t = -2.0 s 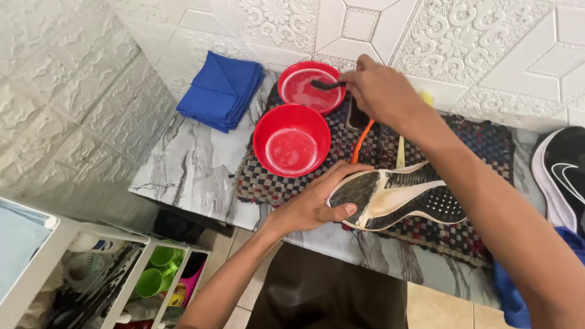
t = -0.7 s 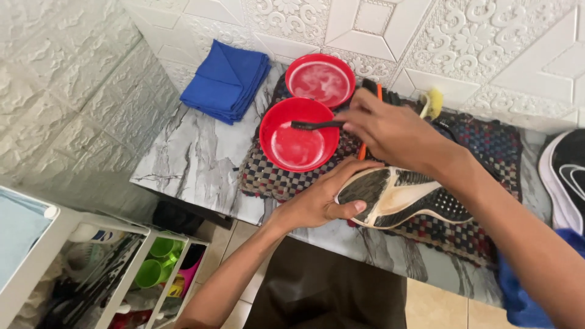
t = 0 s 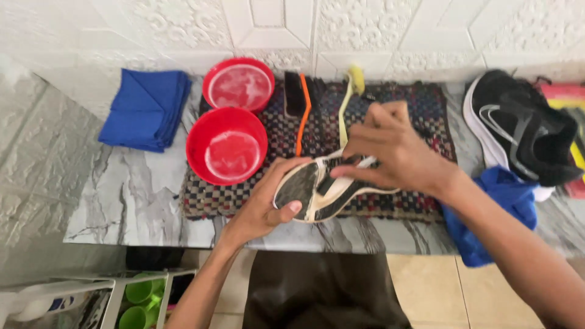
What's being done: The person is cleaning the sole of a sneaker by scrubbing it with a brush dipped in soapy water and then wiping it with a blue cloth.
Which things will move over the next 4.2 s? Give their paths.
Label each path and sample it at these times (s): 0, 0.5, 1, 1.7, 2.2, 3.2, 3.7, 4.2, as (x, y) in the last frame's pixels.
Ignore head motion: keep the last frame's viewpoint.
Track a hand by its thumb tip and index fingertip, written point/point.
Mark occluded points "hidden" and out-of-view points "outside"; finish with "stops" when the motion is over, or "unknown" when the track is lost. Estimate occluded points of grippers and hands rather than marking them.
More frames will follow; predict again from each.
black sneaker with black and cream sole: (336, 186) (343, 171) (342, 175) stops
small black scrubbing brush: (342, 166) (358, 170) (359, 168) (354, 187) (351, 186) (352, 174) (365, 168) (363, 169)
right hand: (334, 180)/(345, 159) (348, 173)/(366, 172) (349, 167)/(367, 169) (338, 184)/(359, 183) (331, 186)/(356, 185) (335, 176)/(358, 177) (349, 169)/(369, 169) (345, 171)/(366, 172)

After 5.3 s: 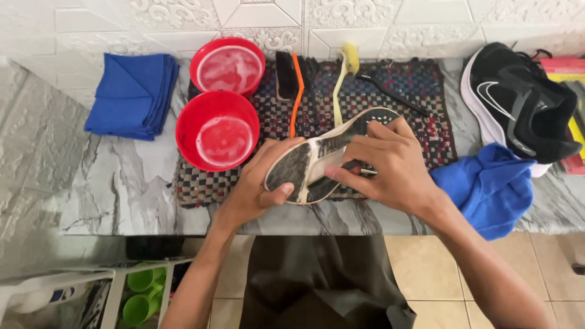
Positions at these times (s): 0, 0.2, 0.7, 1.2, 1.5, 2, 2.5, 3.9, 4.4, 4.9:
small black scrubbing brush: (352, 170) (359, 155) (364, 150) (366, 140) (358, 144) (363, 142) (362, 144) (347, 168) (351, 163) (368, 140)
right hand: (327, 168)/(354, 172) (346, 155)/(367, 154) (354, 151)/(374, 149) (353, 141)/(376, 143) (347, 142)/(367, 146) (350, 139)/(372, 142) (350, 142)/(372, 145) (330, 167)/(354, 166) (335, 160)/(358, 164) (356, 138)/(381, 145)

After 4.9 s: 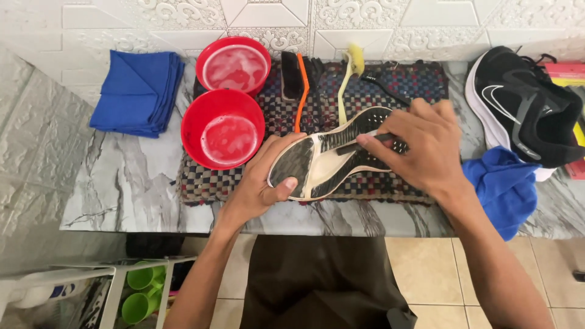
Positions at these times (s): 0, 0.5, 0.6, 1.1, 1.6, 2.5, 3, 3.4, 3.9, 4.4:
black sneaker with black and cream sole: (336, 154) (337, 164) (313, 165) (308, 167) (309, 166) (339, 167) stops
small black scrubbing brush: (373, 139) (337, 139) (327, 172) (324, 179) (324, 175) (339, 139) (340, 132) (339, 95) (346, 108) (349, 120)
right hand: (361, 137)/(386, 145) (328, 150)/(343, 137) (319, 188)/(337, 168) (309, 193)/(322, 176) (312, 190)/(326, 171) (323, 158)/(342, 142) (330, 154)/(347, 140) (326, 124)/(338, 114) (329, 131)/(344, 122) (333, 137)/(353, 125)

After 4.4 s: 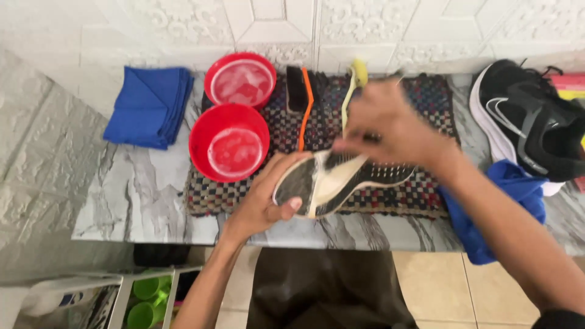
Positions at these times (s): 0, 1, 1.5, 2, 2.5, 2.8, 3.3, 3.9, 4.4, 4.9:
black sneaker with black and cream sole: (344, 177) (339, 176) (339, 177) (325, 177) (312, 178) (329, 179) (342, 169) stops
small black scrubbing brush: (351, 134) (355, 147) (357, 158) (338, 191) (326, 195) (347, 165) (365, 176) (369, 169) (355, 183) (348, 195)
right hand: (335, 151)/(355, 139) (336, 153)/(353, 144) (340, 161)/(360, 157) (316, 201)/(343, 185) (312, 205)/(341, 191) (323, 163)/(354, 170) (345, 174)/(366, 182) (352, 164)/(373, 170) (339, 182)/(357, 185) (328, 194)/(353, 192)

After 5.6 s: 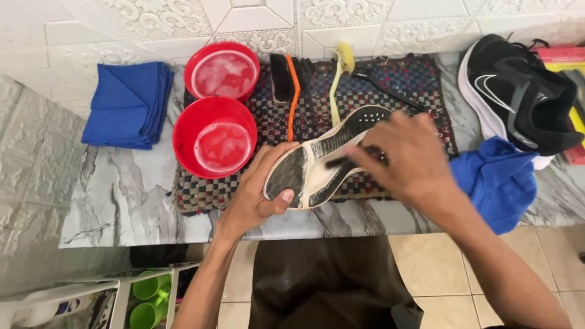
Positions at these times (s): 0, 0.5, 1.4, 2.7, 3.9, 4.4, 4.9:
small black scrubbing brush: (364, 154) (359, 156) (344, 171) (406, 75) (410, 75) (402, 91) (402, 91)
slim black brush with white markings: (389, 92) (389, 92) (389, 92) (389, 92) (407, 89) (398, 99) (398, 99)
long black brush with dark bristles: (307, 95) (307, 95) (307, 95) (307, 95) (307, 95) (308, 98) (305, 36)
right hand: (345, 154)/(362, 154) (342, 158)/(370, 174) (327, 170)/(345, 179) (400, 86)/(402, 78) (387, 91)/(392, 88) (302, 102)/(323, 109) (317, 42)/(322, 47)

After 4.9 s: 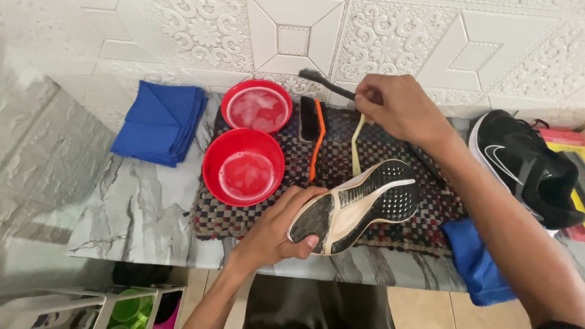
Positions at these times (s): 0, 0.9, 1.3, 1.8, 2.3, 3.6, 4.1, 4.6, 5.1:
black sneaker with black and cream sole: (355, 207) (354, 211) (348, 217) (348, 220) (352, 214) (358, 211) (359, 213) (359, 216) (344, 213)
long black brush with dark bristles: (349, 95) (274, 126) (259, 155) (270, 153) (366, 185) (373, 154) (374, 168) (371, 158) (369, 191)
left hand: (319, 237)/(324, 193) (320, 243)/(323, 189) (318, 243)/(321, 191) (319, 244)/(321, 192) (316, 237)/(323, 192) (318, 237)/(321, 193) (319, 238)/(321, 193) (323, 248)/(326, 203) (318, 230)/(322, 188)
right hand: (354, 98)/(356, 103) (284, 124)/(277, 123) (277, 153)/(268, 150) (292, 151)/(280, 144) (361, 203)/(367, 187) (347, 182)/(362, 163) (342, 195)/(360, 171) (337, 177)/(364, 158) (341, 219)/(361, 200)

